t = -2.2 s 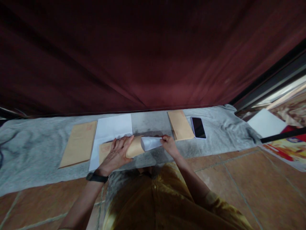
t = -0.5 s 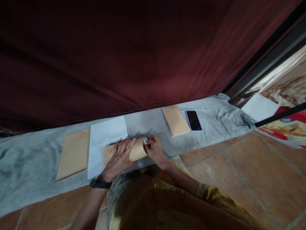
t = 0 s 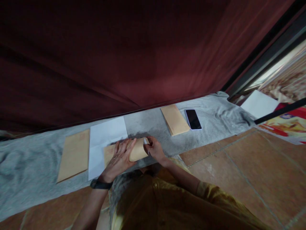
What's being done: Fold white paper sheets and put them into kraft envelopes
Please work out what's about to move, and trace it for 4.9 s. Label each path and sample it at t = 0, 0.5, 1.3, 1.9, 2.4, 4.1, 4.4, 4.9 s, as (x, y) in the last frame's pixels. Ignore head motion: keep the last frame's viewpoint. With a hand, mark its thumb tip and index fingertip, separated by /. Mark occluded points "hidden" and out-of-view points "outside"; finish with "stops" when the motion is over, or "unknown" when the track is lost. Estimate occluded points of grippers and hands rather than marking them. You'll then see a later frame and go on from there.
kraft envelope: (126, 151) (131, 137) (143, 129) (143, 131) (143, 130) (143, 131) (144, 127) (141, 128)
folded white paper sheet: (146, 142) (153, 136) hidden hidden hidden hidden hidden hidden
left hand: (135, 159)/(135, 140) (133, 151)/(133, 135) (147, 146)/(136, 136) (140, 150)/(139, 141) (139, 152)/(142, 143) (139, 138)/(139, 135) (137, 138)/(138, 135) (134, 140)/(136, 138)
right hand: (147, 145)/(146, 140) (149, 140)/(148, 139) (151, 141)/(153, 141) (155, 147)/(154, 146) (154, 145)/(150, 140) (155, 136)/(153, 134) (154, 135)/(151, 134) (153, 138)/(149, 137)

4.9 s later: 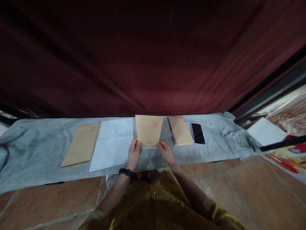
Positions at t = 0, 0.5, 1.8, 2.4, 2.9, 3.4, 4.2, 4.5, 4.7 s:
left hand: (141, 141)/(142, 140) (142, 142)/(139, 137) (145, 151)/(142, 143) (146, 152)/(142, 143) (145, 151)/(142, 143) (145, 152)/(143, 143) (144, 149)/(143, 148) (145, 149)/(143, 148) (145, 148)/(143, 146)

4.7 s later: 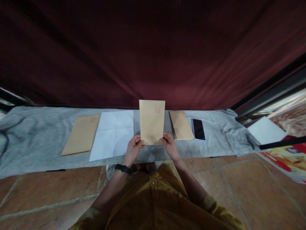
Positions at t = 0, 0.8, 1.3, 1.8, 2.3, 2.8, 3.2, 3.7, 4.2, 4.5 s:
kraft envelope: (152, 123) (157, 136) (154, 125) (153, 128) (155, 131) (156, 129) (154, 128) (152, 132) stops
left hand: (145, 141)/(143, 139) (147, 143)/(147, 141) (147, 141)/(147, 140) (146, 142)/(147, 140) (147, 141)/(148, 138) (148, 142)/(148, 139) (145, 140)/(146, 138) (147, 144)/(144, 137) (145, 155)/(149, 145) (145, 151)/(147, 146)
right hand: (161, 140)/(160, 137) (159, 142)/(158, 138) (161, 136)/(158, 136) (161, 137)/(158, 134) (160, 141)/(157, 138) (160, 139)/(158, 136) (162, 135)/(160, 134) (161, 141)/(161, 134) (158, 155)/(155, 149) (158, 152)/(156, 150)

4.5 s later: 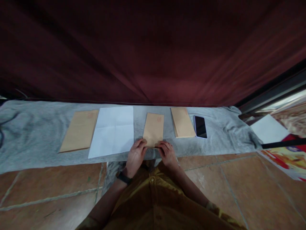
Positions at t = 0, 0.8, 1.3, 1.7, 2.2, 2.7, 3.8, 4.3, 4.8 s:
kraft envelope: (153, 130) (154, 130) (153, 130) (153, 120) stops
left hand: (145, 148)/(148, 144) (145, 145)/(147, 140) (147, 145)/(146, 142) (149, 137)/(145, 137) (146, 133)/(144, 131) (146, 134)/(146, 129) (149, 143)/(153, 136) (147, 145)/(151, 136) (150, 144)/(149, 135)
right hand: (159, 150)/(157, 148) (160, 147)/(160, 144) (160, 146)/(162, 140) (160, 138)/(161, 134) (159, 132)/(160, 132) (159, 133)/(160, 132) (150, 140)/(148, 132) (150, 144)/(150, 135) (156, 144)/(157, 135)

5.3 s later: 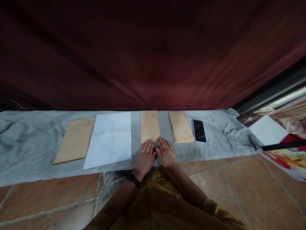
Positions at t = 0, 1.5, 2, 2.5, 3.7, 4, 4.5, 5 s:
left hand: (153, 152)/(153, 143) (151, 151)/(153, 141) (149, 151)/(146, 141) (153, 150)/(154, 141) (145, 141)/(140, 133) (145, 140)/(141, 134) (150, 139)/(148, 134) (151, 140)/(148, 137)
right hand: (157, 149)/(157, 141) (154, 149)/(152, 142) (154, 149)/(153, 141) (157, 149)/(157, 140) (156, 148)/(157, 139) (156, 148)/(156, 139) (155, 144)/(154, 134) (157, 139)/(154, 138)

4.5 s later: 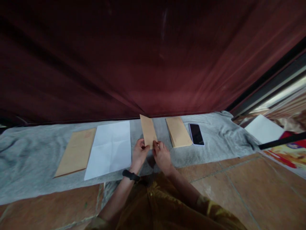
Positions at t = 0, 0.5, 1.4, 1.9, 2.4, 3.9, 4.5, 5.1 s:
left hand: (149, 145)/(147, 141) (150, 146)/(147, 144) (147, 150)/(145, 144) (145, 149)/(143, 142) (153, 156)/(153, 149) (153, 158)/(152, 149) (149, 160)/(146, 150) (157, 158)/(157, 148)
right hand: (154, 150)/(153, 141) (156, 144)/(152, 144) (156, 154)/(152, 154) (151, 158)/(149, 150) (156, 157)/(153, 149) (156, 157)/(154, 149) (161, 156)/(159, 148) (159, 155)/(156, 148)

